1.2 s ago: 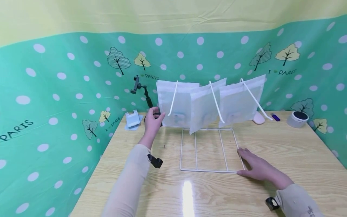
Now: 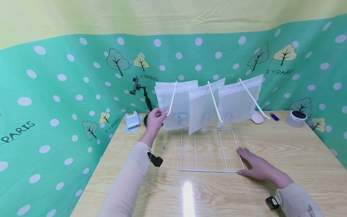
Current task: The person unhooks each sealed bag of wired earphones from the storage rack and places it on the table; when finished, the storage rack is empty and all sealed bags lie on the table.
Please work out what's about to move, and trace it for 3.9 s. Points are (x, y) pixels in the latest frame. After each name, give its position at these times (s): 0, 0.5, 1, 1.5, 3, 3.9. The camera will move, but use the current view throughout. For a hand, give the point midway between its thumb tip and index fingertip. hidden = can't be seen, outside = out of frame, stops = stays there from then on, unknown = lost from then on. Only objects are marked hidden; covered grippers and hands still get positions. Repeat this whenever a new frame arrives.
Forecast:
translucent white sealed earphone bag: (176, 107) (175, 108) (174, 110) (173, 113) (167, 138) (130, 136)
left hand: (164, 112) (166, 112) (164, 110) (160, 115) (148, 140) (111, 142)

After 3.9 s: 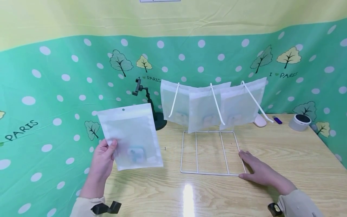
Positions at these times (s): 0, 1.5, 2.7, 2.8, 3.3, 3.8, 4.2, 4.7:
translucent white sealed earphone bag: (132, 137) (163, 152) (166, 157) stops
translucent white sealed earphone bag: (175, 104) (175, 104) (175, 104) (175, 104) (176, 105) (175, 107) (174, 109) (174, 113)
left hand: (113, 142) (147, 147) (159, 115) (161, 113) (164, 110) (167, 112) (166, 114) (165, 117)

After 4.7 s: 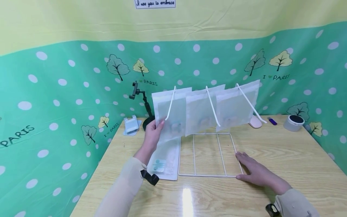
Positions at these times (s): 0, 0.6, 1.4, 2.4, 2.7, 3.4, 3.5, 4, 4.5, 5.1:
translucent white sealed earphone bag: (171, 115) (170, 120) (168, 129) (159, 143) (128, 133) (114, 152) (115, 153) (122, 157) (126, 157) (126, 157)
left hand: (162, 120) (160, 127) (155, 139) (139, 152) (111, 144) (98, 153) (99, 154) (106, 154) (109, 153) (107, 151)

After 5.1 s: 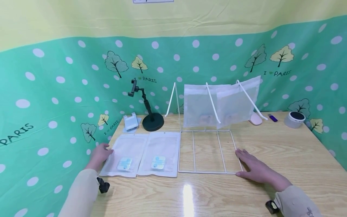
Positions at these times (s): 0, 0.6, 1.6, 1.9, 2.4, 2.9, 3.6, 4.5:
left hand: (107, 149) (139, 132) (181, 162) stops

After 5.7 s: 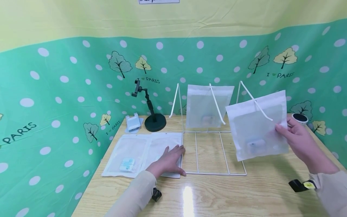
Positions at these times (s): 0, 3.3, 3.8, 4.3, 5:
translucent white sealed earphone bag: (259, 127) hidden (258, 152) (255, 159) (255, 159)

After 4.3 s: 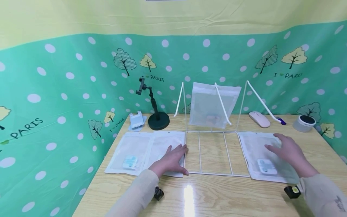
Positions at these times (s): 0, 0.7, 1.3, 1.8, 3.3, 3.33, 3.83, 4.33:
translucent white sealed earphone bag: (213, 105) (213, 105) (213, 105) (212, 106) (227, 130) (227, 131) (230, 139) hidden
right hand: (271, 141) (241, 121) (230, 110) (228, 112) (247, 125) (247, 126) (252, 132) unknown

